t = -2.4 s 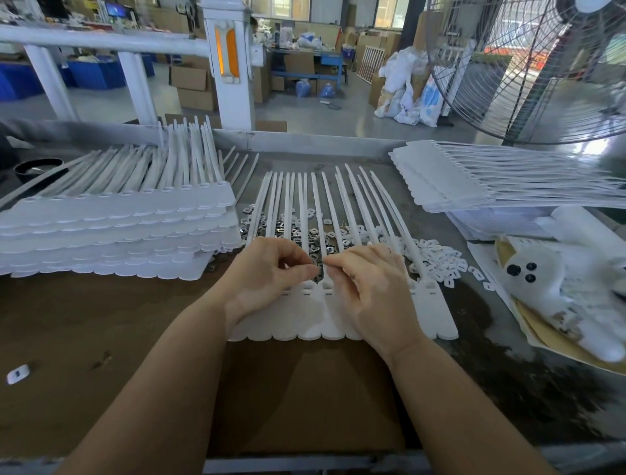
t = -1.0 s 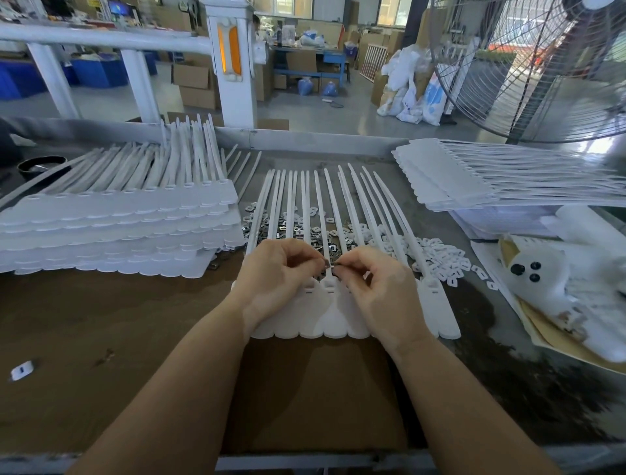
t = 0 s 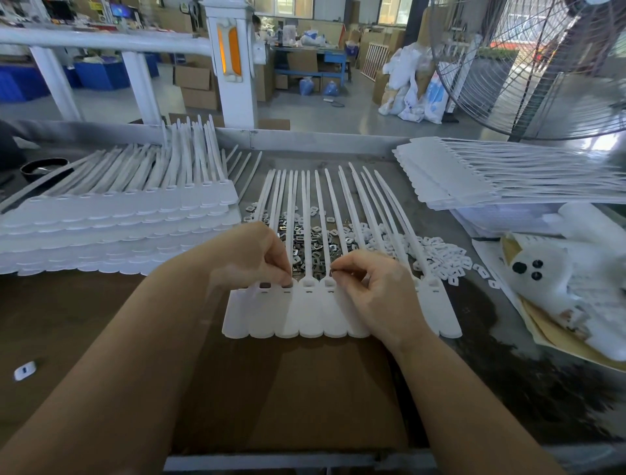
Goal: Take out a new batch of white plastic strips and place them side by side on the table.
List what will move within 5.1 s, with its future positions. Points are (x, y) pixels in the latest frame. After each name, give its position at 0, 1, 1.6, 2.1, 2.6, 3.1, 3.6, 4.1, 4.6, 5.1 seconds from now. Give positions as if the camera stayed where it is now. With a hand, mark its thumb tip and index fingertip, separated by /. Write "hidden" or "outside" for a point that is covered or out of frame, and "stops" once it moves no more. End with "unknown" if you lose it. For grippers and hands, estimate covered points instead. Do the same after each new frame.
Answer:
left hand: (293, 280)/(296, 281) (331, 265)/(329, 271) (312, 274)/(301, 280) (311, 267)/(305, 274) (314, 259)/(308, 262) (318, 255)/(318, 258) (334, 244)/(331, 246) (339, 263)/(341, 265) (338, 263)/(336, 265) (333, 259)/(334, 260)
right hand: (337, 271)/(330, 266) (333, 275)/(327, 261) (333, 266)/(332, 266) (335, 268)/(332, 266) (338, 267)/(334, 264) (348, 262)/(343, 258) (345, 257)/(338, 247) (345, 261)/(340, 254) stops

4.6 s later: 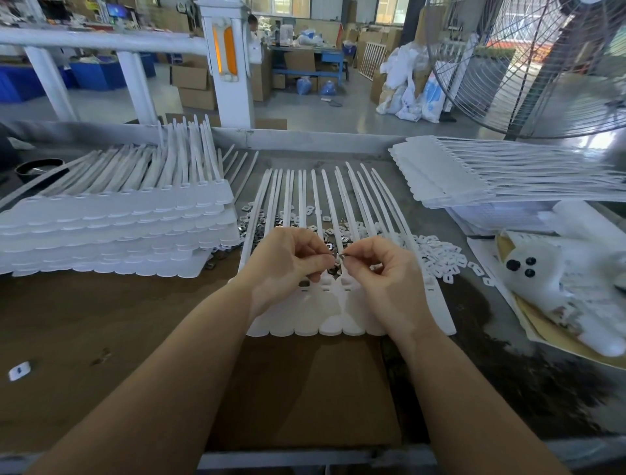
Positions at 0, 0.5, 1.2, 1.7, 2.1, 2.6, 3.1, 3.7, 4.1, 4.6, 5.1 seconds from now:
left hand: (333, 262)/(331, 263) (328, 258)/(329, 259) (327, 268)/(331, 263) (330, 270)/(331, 272) (333, 275)/(330, 274) (342, 262)/(341, 263) (350, 270)/(349, 273) (353, 277)/(348, 276) (355, 272)/(347, 278) (351, 271)/(351, 272) (352, 274)/(352, 276)
right hand: (343, 258)/(341, 255) (344, 260)/(338, 256) (343, 261)/(337, 255) (344, 258)/(339, 252) (345, 259)/(338, 251) (339, 266)/(341, 250) (372, 245)/(370, 240) stops

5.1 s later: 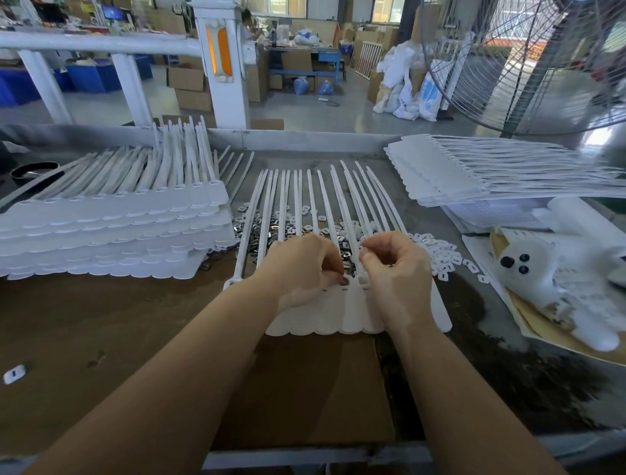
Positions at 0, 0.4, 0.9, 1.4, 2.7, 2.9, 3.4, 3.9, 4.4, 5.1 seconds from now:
left hand: (347, 274)/(347, 275) (343, 263)/(339, 272) (344, 269)/(336, 282) (340, 265)/(332, 282) (305, 247)/(314, 243) (309, 254)/(317, 242) (305, 240)/(309, 242) (346, 258)/(346, 255) (353, 262)/(354, 264) (369, 266)/(363, 272)
right hand: (363, 247)/(360, 242) (363, 248)/(358, 243) (362, 249)/(359, 243) (362, 248)/(359, 243) (353, 259)/(343, 255) (353, 258)/(343, 255) (352, 260)/(342, 255) (348, 253)/(337, 245) (364, 242)/(354, 236) (387, 262)/(365, 256)

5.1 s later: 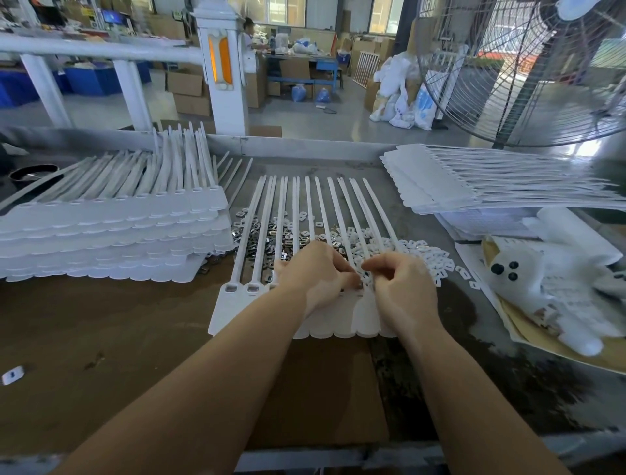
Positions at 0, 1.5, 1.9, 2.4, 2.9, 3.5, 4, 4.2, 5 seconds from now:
left hand: (364, 272)/(358, 277) (305, 250)/(308, 249) (305, 232)/(305, 235) (348, 261)/(352, 252) (351, 266)/(351, 254) (352, 272)/(354, 265) (346, 275)/(357, 275) (344, 274)/(356, 274) (340, 277)/(354, 273)
right hand: (381, 268)/(360, 261) (378, 269)/(359, 264) (379, 268)/(360, 263) (352, 263)/(342, 250) (351, 271)/(345, 257) (353, 272)/(345, 266) (365, 276)/(352, 271) (350, 281)/(345, 276) (383, 266)/(378, 267)

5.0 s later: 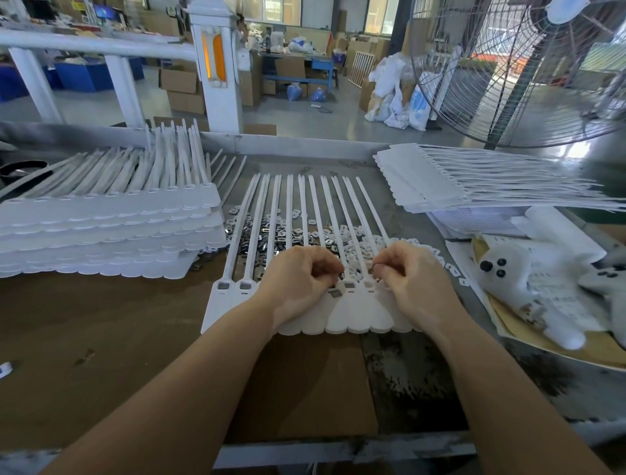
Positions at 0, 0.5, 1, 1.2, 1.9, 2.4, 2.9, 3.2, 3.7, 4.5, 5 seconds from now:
left hand: (332, 274)/(345, 270) (332, 274)/(346, 268) (334, 274)/(347, 270) (336, 284)/(351, 281) (343, 287)/(348, 285) (326, 280)/(335, 275) stops
right hand: (374, 264)/(369, 264) (372, 269)/(366, 260) (367, 273)/(363, 275) (366, 275)/(363, 280) (369, 266)/(360, 266) (330, 286)/(325, 282) (330, 287)/(331, 285) (330, 288)/(335, 286) (330, 283)/(337, 286) (330, 290)/(334, 286) (325, 299)/(330, 298)

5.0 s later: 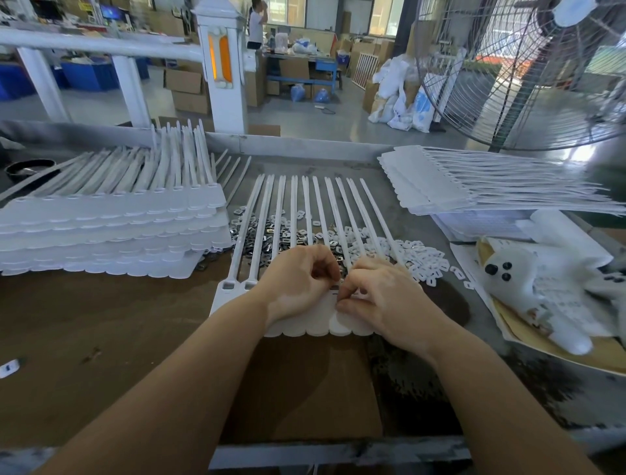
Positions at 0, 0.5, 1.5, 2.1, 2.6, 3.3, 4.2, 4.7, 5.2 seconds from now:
small metal locking clip: (337, 305) (333, 326) (376, 269) (390, 273) (392, 284) hidden hidden hidden hidden
left hand: (327, 280)/(340, 279) (326, 280)/(340, 278) (326, 279)/(341, 278) (328, 279)/(340, 279) (328, 279)/(342, 278) (318, 252)/(323, 250) (314, 242)/(317, 234) (306, 250)/(318, 229) (314, 242)/(317, 244)
right hand: (330, 300)/(334, 300) (321, 330)/(330, 320) (376, 269)/(371, 269) (390, 268)/(386, 272) (390, 276)/(391, 280) (359, 264)/(354, 266) stops

